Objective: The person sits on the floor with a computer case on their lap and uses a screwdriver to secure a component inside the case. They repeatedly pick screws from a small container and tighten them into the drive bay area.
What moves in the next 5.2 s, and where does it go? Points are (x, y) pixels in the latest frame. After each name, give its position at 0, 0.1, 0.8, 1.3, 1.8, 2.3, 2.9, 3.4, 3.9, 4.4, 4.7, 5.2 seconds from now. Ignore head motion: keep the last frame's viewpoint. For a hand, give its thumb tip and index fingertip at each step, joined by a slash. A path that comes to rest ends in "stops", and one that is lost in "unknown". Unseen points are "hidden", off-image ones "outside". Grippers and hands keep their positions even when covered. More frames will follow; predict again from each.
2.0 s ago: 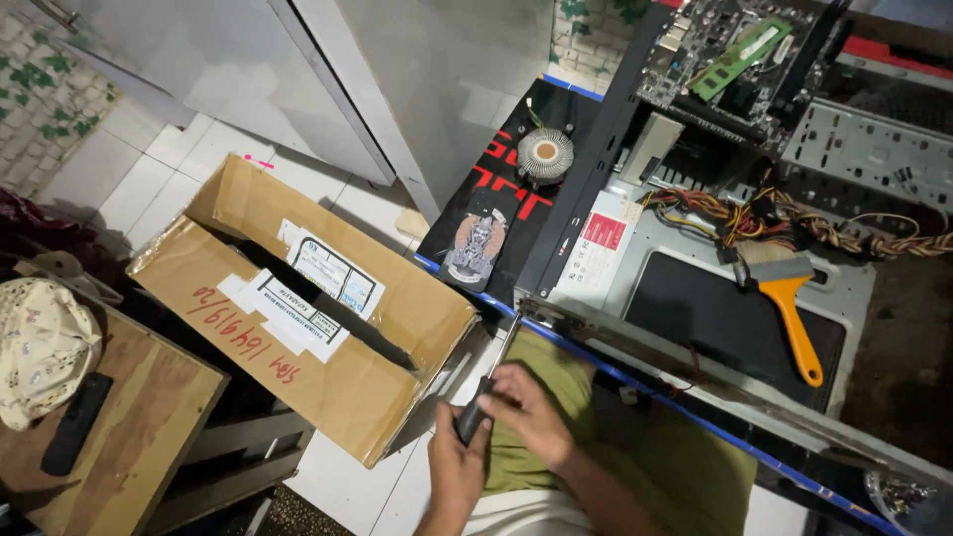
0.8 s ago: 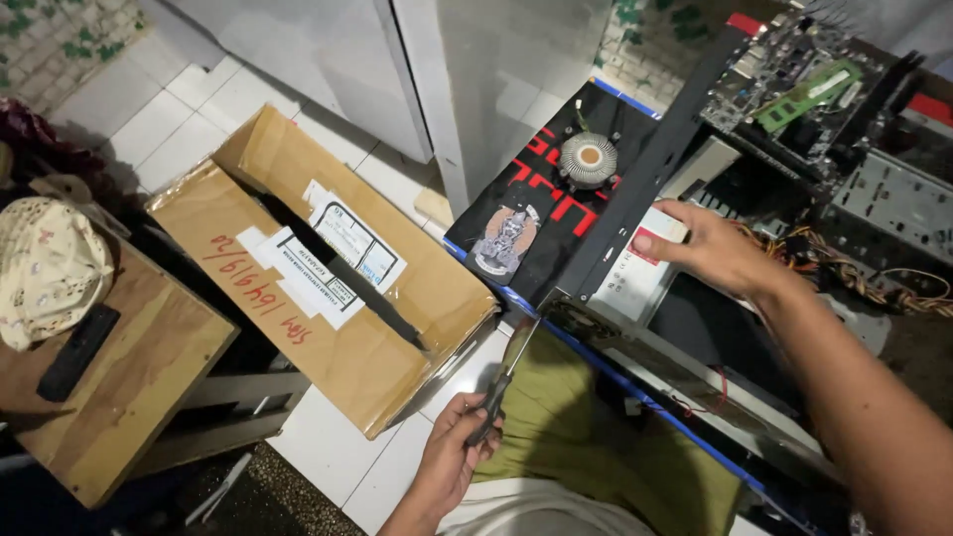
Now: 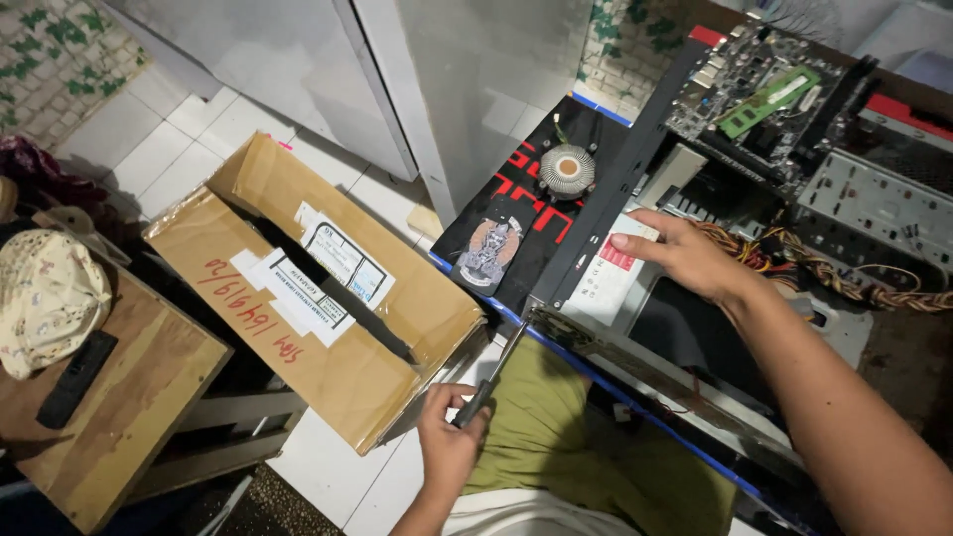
left hand: (482, 411)/(476, 400) (473, 400)/(480, 386) (482, 402)/(501, 407) (477, 397)/(504, 407) (477, 394)/(508, 404) (474, 387)/(505, 401) (470, 378)/(495, 391) (485, 386)/(475, 371) (492, 387)/(502, 405) (498, 386)/(514, 402) (496, 390)/(493, 387) (505, 389)/(495, 389)

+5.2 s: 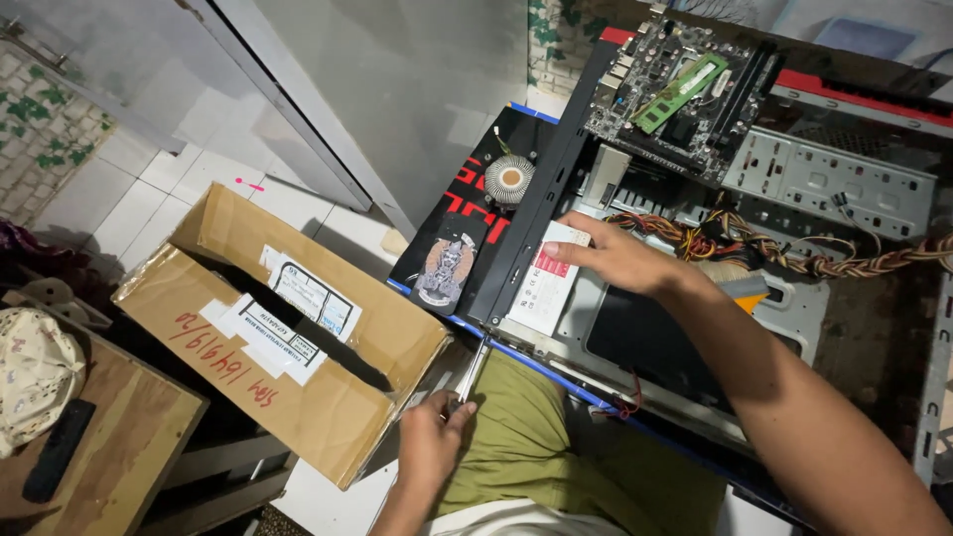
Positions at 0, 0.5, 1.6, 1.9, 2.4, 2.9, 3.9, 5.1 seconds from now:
left hand: (473, 407)/(465, 407) (470, 400)/(470, 427) (478, 408)/(476, 375) (461, 399)/(470, 407) (468, 404)/(468, 425) (460, 407)/(481, 397) (474, 406)/(476, 385) (471, 404)/(480, 418)
right hand: (552, 251)/(544, 249) (552, 252)/(545, 248) (539, 257)/(537, 247) (541, 257)/(538, 249) (544, 258)/(540, 252) (543, 259)/(539, 254) (531, 267)/(538, 259) (530, 266)/(535, 254)

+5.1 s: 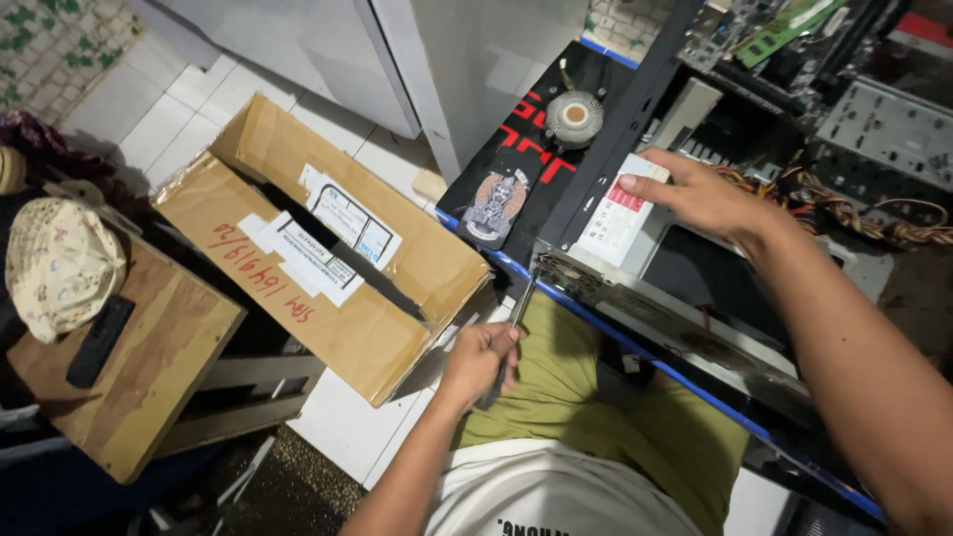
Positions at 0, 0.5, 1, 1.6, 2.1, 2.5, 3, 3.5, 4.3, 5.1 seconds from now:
black-handled screwdriver: (509, 333) (556, 397) outside outside outside outside outside outside outside (718, 510)
round clear container of screws: (879, 467) (879, 467) (879, 467) (879, 467) (895, 463) (892, 463) (879, 461) (900, 463) (903, 482) (903, 482)
left hand: (516, 330)/(524, 345) (568, 401)/(558, 416) outside (843, 534)/(829, 532) (916, 494)/(927, 495) (851, 465)/(862, 465) (911, 519)/(940, 523) (881, 500)/(891, 476) (897, 512)/(894, 516) (663, 413)/(666, 408)
right hand: (607, 188)/(607, 181) (921, 393)/(866, 334) outside (929, 524)/outside (924, 514)/(931, 533) (913, 509)/(920, 524) (902, 507)/(905, 525) (903, 509)/(904, 526) outside outside/(695, 521)

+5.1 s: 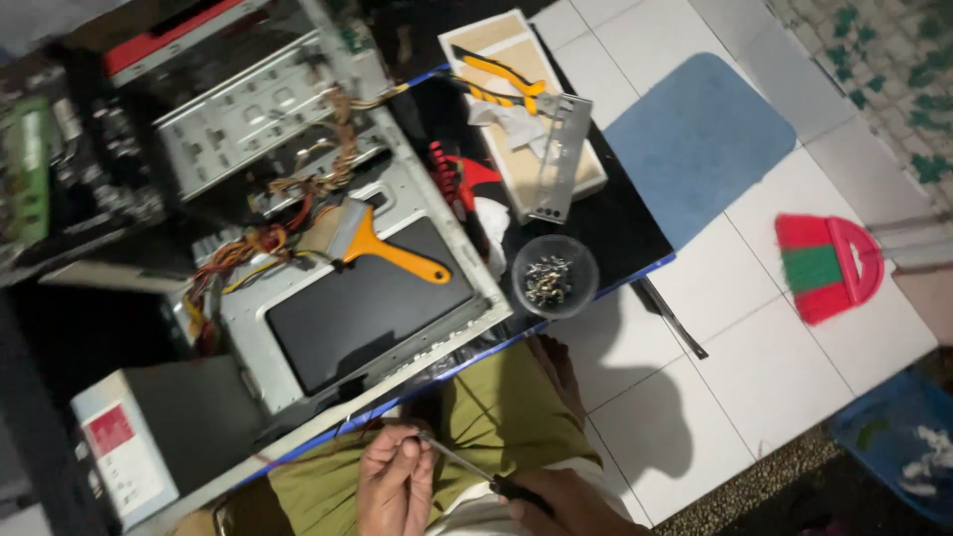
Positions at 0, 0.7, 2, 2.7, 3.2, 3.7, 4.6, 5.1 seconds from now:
black-handled screwdriver: (493, 481) (398, 534) (348, 517) (342, 517) (335, 519) (327, 526) (325, 529) outside
small metal screw: (423, 435) (319, 509) (292, 463) (284, 466) (281, 466) (281, 465) hidden hidden
left hand: (414, 445)/(416, 434) (313, 508)/(314, 507) (289, 460)/(292, 454) (285, 457)/(287, 461) (282, 456)/(287, 469) (288, 471)/(294, 462) (296, 475)/(294, 508) outside/(283, 525)
right hand: (509, 500)/(500, 497) outside/(420, 534) (351, 530)/outside (345, 533)/outside (338, 535)/outside outside outside outside

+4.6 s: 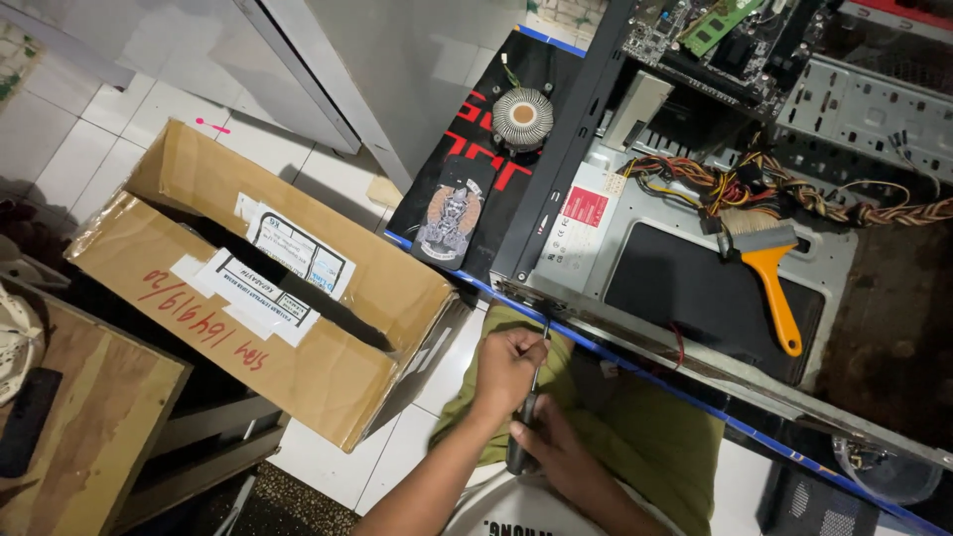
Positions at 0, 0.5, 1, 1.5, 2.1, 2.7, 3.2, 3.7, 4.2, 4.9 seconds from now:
black-handled screwdriver: (530, 396) (525, 390) (523, 386) (521, 384) (520, 382) (519, 382) (526, 384) (518, 378) (518, 373) (523, 381)
left hand: (546, 342)/(534, 362) (515, 374)/(516, 363) (529, 448)/(505, 437) (517, 446)/(499, 439) (523, 446)/(493, 436) (524, 449)/(497, 422) (515, 444)/(512, 428) (522, 436)/(497, 425) (514, 427)/(498, 414) (514, 398)/(529, 390)
right hand: (513, 423)/(513, 417) (517, 425)/(513, 411) (509, 420)/(507, 386) (512, 414)/(512, 378) (509, 422)/(514, 401) (501, 421)/(517, 403) (711, 327)/(701, 318) (593, 214)/(608, 159) stops

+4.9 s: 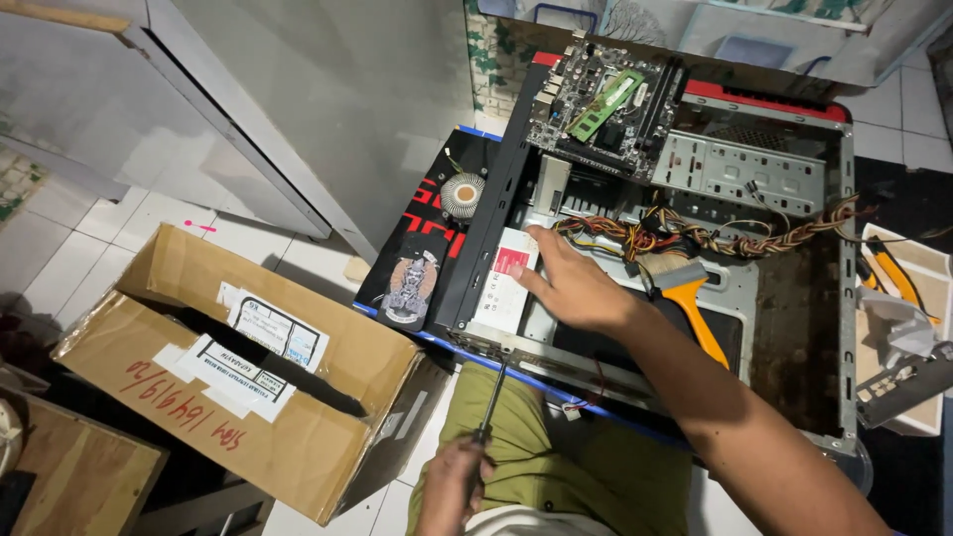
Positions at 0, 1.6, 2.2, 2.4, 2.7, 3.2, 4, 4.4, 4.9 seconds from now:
black-handled screwdriver: (484, 429) hidden outside outside (871, 526) (883, 533) (883, 534) (877, 534) (857, 530)
round clear container of screws: (853, 466) (853, 466) (853, 466) (853, 466) (835, 456) (847, 456) (847, 458) (837, 459) (824, 461)
left hand: (475, 445)/(492, 438) (577, 497)/(583, 480) (742, 527)/(747, 532) (767, 524)/(763, 524) (801, 524)/(804, 524) (846, 504)/(876, 508) (816, 518)/(806, 514) (794, 503)/(793, 493) (775, 496)/(784, 480)
right hand: (513, 267)/(530, 226) outside outside (863, 507)/(862, 505) (847, 493)/(848, 489) (863, 501)/(854, 493) (860, 504)/(853, 494) (852, 504)/(846, 496) (828, 503)/(838, 504)

